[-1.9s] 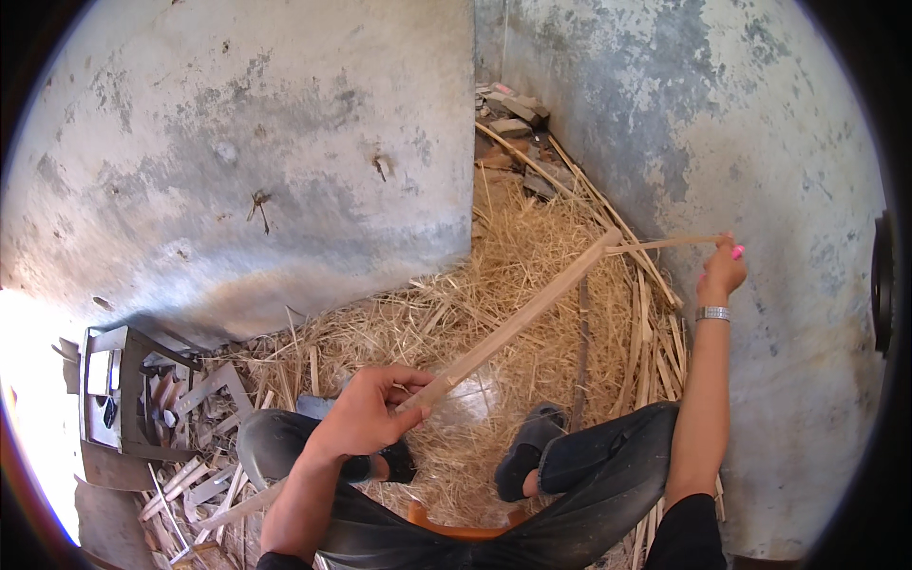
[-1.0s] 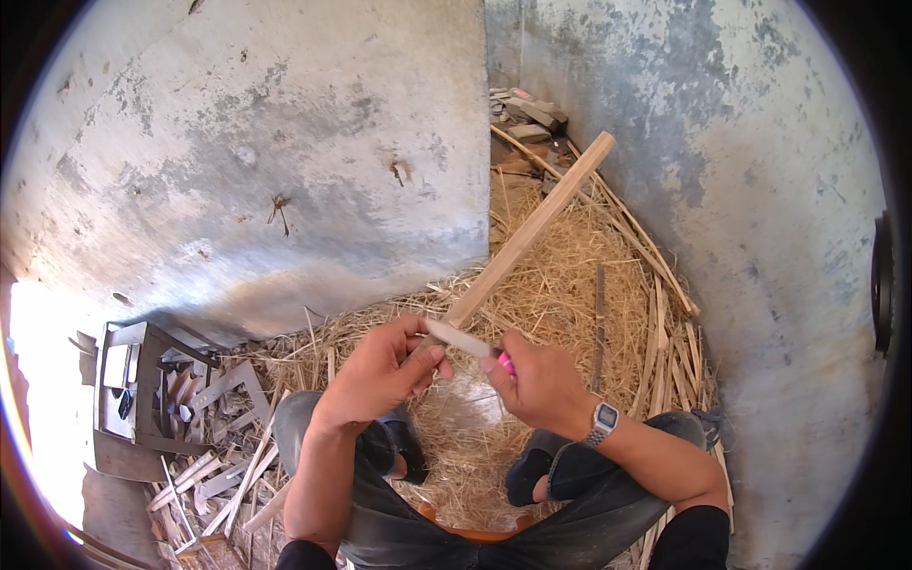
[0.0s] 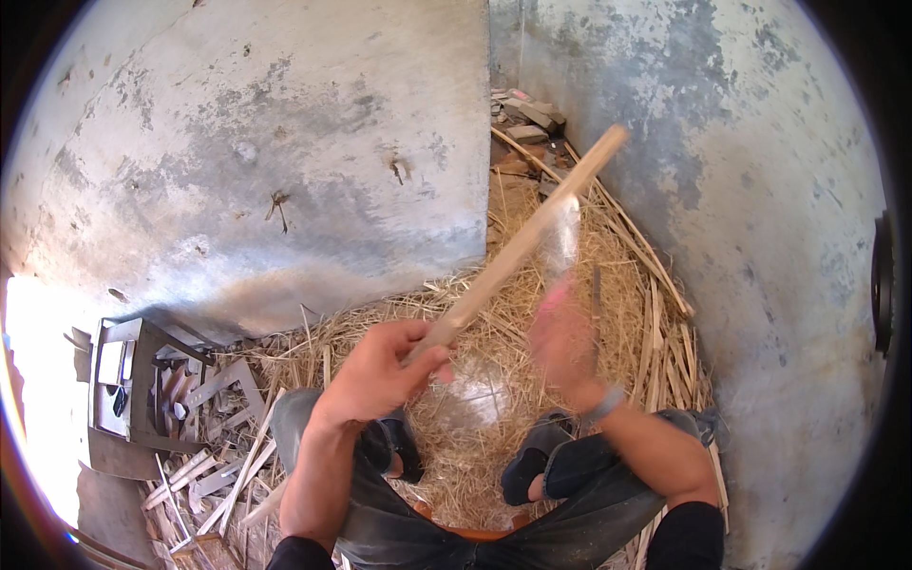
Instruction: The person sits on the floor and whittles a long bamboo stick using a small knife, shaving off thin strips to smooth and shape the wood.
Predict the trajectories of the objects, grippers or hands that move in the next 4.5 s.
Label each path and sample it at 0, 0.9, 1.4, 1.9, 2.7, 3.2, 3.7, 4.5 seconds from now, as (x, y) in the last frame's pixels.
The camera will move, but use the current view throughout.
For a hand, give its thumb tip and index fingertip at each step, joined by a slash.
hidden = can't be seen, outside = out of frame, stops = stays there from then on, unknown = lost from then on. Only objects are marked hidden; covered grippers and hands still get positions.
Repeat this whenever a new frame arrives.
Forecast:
long flat bamboo stick: (477, 295) (479, 304) (476, 301) (478, 306) (410, 351) (396, 381) (388, 371) (406, 375)
small knife with pink handle: (561, 256) (465, 333) (467, 325) (556, 223) (414, 413) (419, 373) (396, 418) (529, 192)
left hand: (438, 351)/(446, 346) (448, 356)/(456, 349) (448, 350)/(454, 342) (440, 362)/(425, 379) (356, 484)/(364, 508) (353, 491)/(361, 515) (354, 481)/(364, 506) (349, 491)/(352, 515)
right hand: (504, 336)/(517, 351) (471, 344)/(500, 337) (472, 336)/(503, 329) (556, 249)/(563, 285) (423, 437)/(462, 430) (421, 412)/(458, 404) (415, 397)/(448, 389) (536, 205)/(562, 211)

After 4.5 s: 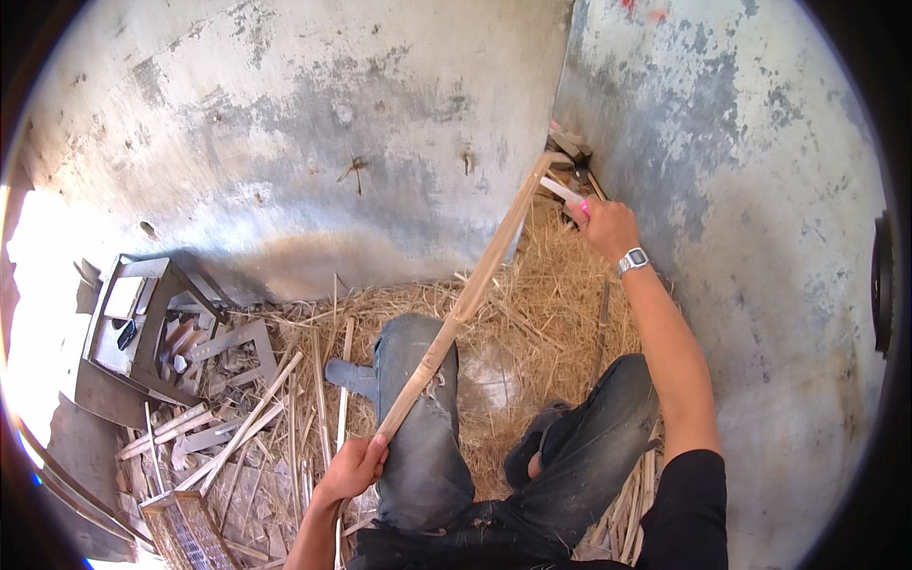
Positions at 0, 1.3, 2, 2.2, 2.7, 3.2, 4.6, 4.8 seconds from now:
long flat bamboo stick: (450, 329) (442, 317) (421, 330) (438, 312) (423, 334) (427, 314) (423, 317) (415, 320)
small knife with pink handle: (567, 194) (445, 336) (446, 334) (446, 334) (439, 315) (422, 339) (490, 214) (434, 299)
left hand: (380, 436)/(377, 465) (367, 453)/(364, 480) (354, 468)/(358, 494) (364, 441)/(362, 466) (362, 439)/(359, 467) (362, 440)/(362, 469) (352, 437)/(350, 471) (348, 440)/(348, 472)
right hand: (572, 203)/(589, 212) (450, 352)/(479, 351) (563, 235)/(567, 258) (454, 344)/(482, 355) (437, 339)/(466, 340) (444, 323)/(469, 326) (492, 225)/(513, 254) (453, 292)/(485, 304)

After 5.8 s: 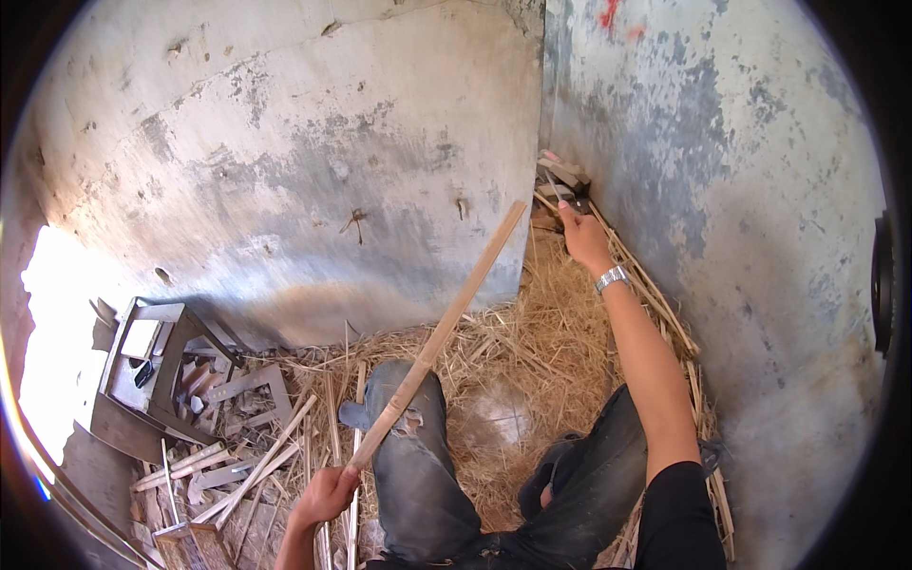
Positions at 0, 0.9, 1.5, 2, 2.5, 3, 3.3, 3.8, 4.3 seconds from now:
long flat bamboo stick: (430, 352) (493, 424) (489, 402) (492, 395) (494, 387) (533, 476) (572, 480) (570, 428) (585, 418)
small knife with pink handle: (557, 194) (586, 248) (560, 271) (536, 315) (482, 398) (591, 401) (710, 408) (633, 380) (616, 379)
left hand: (354, 467)/(350, 494) (414, 521)/(424, 552) (430, 499)/(440, 470) (437, 495)/(428, 460) (442, 488)/(431, 453) (475, 523)/(502, 529) (426, 536)/(428, 542) (476, 501)/(485, 483) (492, 487)/(502, 475)
right hand: (561, 205)/(570, 236) (561, 272)/(566, 298) (580, 288)/(572, 270) (556, 347)/(542, 318) (506, 437)/(484, 410) (563, 428)/(567, 417) (720, 363)/(709, 383) (639, 403)/(645, 376) (622, 402)/(623, 380)

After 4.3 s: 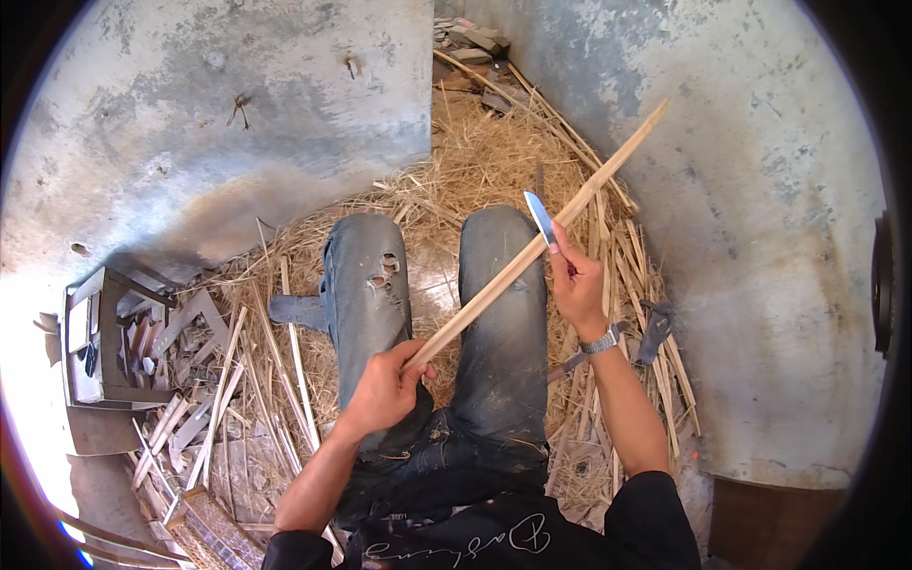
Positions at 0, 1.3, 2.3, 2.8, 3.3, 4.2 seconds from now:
long flat bamboo stick: (513, 271) (527, 258) (550, 212) (549, 198) (498, 159) (540, 151)
small knife with pink handle: (544, 225) (579, 178) (479, 348) (491, 275) (531, 293) (550, 318)
left hand: (422, 363)/(431, 347) (430, 373)/(417, 384) (457, 351)/(457, 373) (468, 350)/(461, 366) (489, 346)/(500, 345) (340, 282)/(343, 231)
right hand: (554, 250)/(552, 226) (586, 197)/(589, 175) (509, 352)/(497, 339) (515, 297)/(503, 277) (510, 328)/(514, 307) (548, 347)/(549, 333)

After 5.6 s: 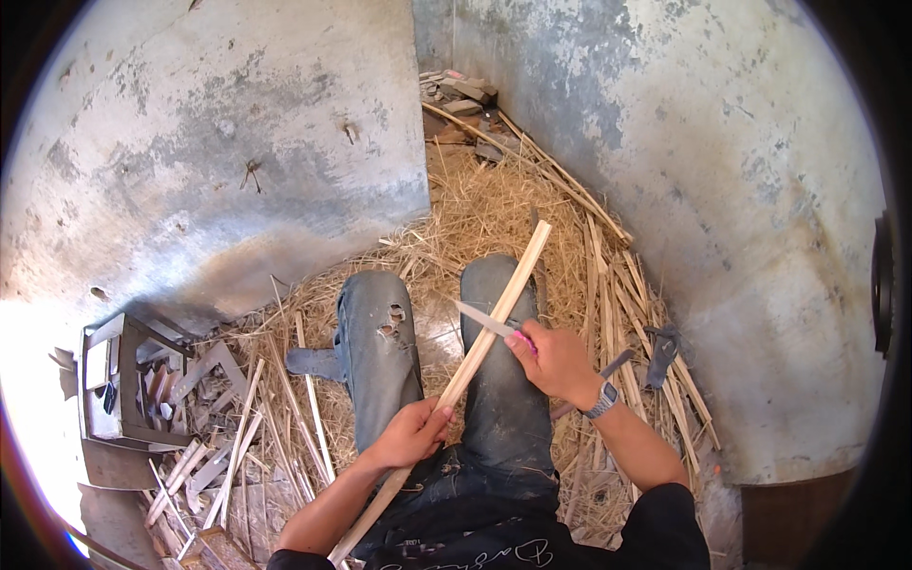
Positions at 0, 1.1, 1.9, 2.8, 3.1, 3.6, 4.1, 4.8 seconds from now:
small knife with pink handle: (497, 326) (496, 317) (480, 349) (517, 307) (537, 280) (496, 328) (512, 288) (477, 337)
left hand: (447, 410)/(452, 423) (440, 409)/(440, 428) (437, 401)/(433, 430) (444, 402)/(442, 430) (443, 401)/(443, 430) (433, 407)/(426, 432) (436, 405)/(423, 436) (432, 400)/(432, 437)
right hand: (511, 338)/(531, 348) (510, 325)/(541, 335) (496, 357)/(527, 361) (519, 318)/(541, 324) (539, 292)/(559, 307) (505, 337)/(535, 340) (516, 299)/(544, 318) (491, 329)/(523, 335)

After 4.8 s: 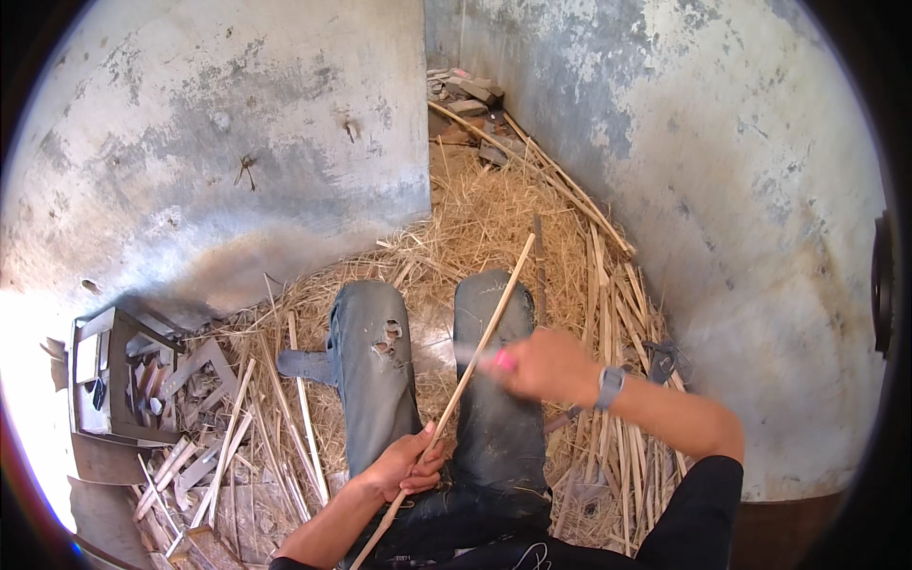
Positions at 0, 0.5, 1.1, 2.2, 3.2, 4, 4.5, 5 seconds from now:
long flat bamboo stick: (457, 392) (462, 395) (462, 390) (461, 398) (464, 383) (470, 383) (474, 382) (459, 399)
small knife with pink handle: (479, 356) (526, 302) (503, 331) (526, 294) (520, 345) (499, 362) (509, 325) (618, 244)
left hand: (428, 419)/(427, 457) (440, 422)/(439, 459) (438, 422)/(435, 460) (438, 441)/(438, 461) (458, 407)/(469, 411) (451, 443)/(463, 432) (454, 443)/(462, 441) (389, 504)/(395, 498)
right hand: (494, 350)/(526, 355) (518, 345)/(540, 347) (523, 322)/(548, 335) (531, 307)/(553, 324) (527, 366)/(548, 374) (505, 375)/(536, 383) (517, 336)/(552, 350) (612, 243)/(628, 271)

